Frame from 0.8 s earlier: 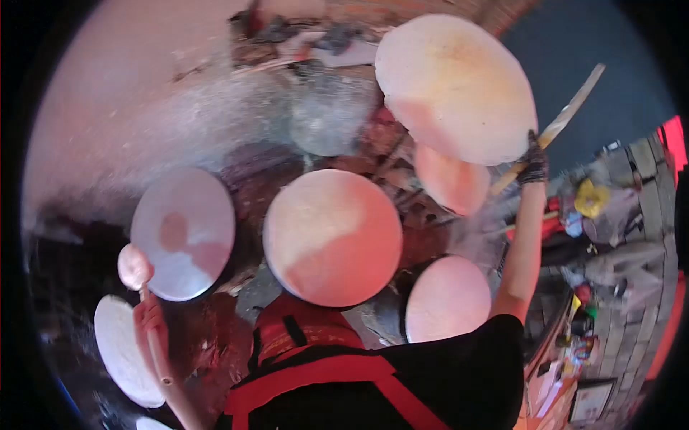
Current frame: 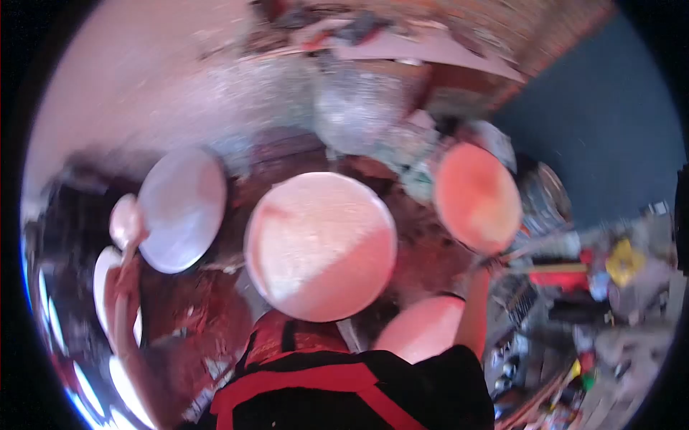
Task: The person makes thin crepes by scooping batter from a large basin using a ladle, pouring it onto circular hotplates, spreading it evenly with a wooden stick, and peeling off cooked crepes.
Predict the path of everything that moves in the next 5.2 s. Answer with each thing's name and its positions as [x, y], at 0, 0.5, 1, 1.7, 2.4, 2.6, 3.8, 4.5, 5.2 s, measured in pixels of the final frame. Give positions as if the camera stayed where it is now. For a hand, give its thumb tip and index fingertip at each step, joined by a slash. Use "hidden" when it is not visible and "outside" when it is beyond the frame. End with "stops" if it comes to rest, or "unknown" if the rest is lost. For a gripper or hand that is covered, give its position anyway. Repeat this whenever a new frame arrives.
metal ladle with pale handle: [128, 254] [163, 200] [108, 186] [103, 276] [116, 296] [115, 299] [133, 327] [121, 351] [120, 366]
long wooden spreading stick: [530, 248] [282, 222] [175, 229] [158, 233] [172, 225] [198, 206] [179, 248] [159, 276] [163, 288]
left hand: [121, 271]/[126, 262] [163, 205]/[165, 206] [112, 199]/[114, 196] [108, 284]/[112, 295] [120, 300]/[128, 296] [121, 302]/[129, 301] [138, 329]/[145, 321] [128, 358]/[131, 352] [127, 374]/[132, 370]
right hand: [500, 251]/[496, 256] [290, 260]/[278, 264] [174, 254]/[178, 238] [161, 248]/[164, 235] [193, 238]/[186, 235] [202, 218]/[199, 209] [216, 248]/[212, 247] [176, 313]/[170, 300] [164, 294]/[164, 299]

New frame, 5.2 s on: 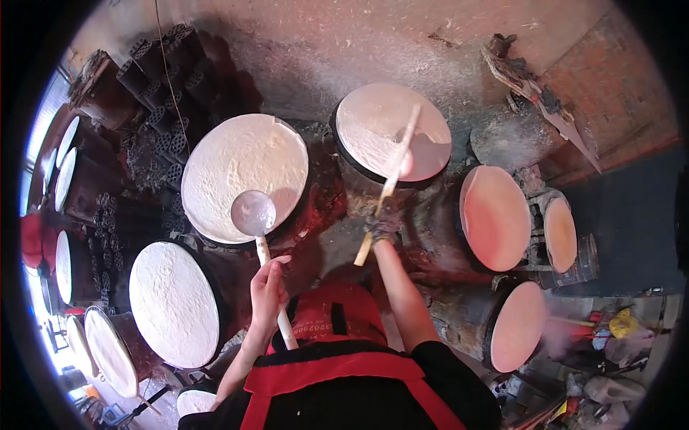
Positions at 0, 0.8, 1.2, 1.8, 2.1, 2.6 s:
metal ladle with pale handle: [263, 248] [341, 235] [383, 226] [393, 204] [389, 195] [384, 183]
long wooden spreading stick: [390, 185] [391, 191] [452, 163] [415, 164] [425, 175] [412, 187]
left hand: [275, 264]/[288, 260] [351, 248]/[364, 248] [393, 238]/[402, 237] [394, 215]/[407, 233] [386, 207]/[385, 199] [385, 190]/[388, 198]
right hand: [386, 191]/[378, 196] [408, 212]/[404, 218] [455, 174]/[451, 179] [420, 186]/[422, 175] [427, 195]/[428, 186] [426, 222]/[424, 210]

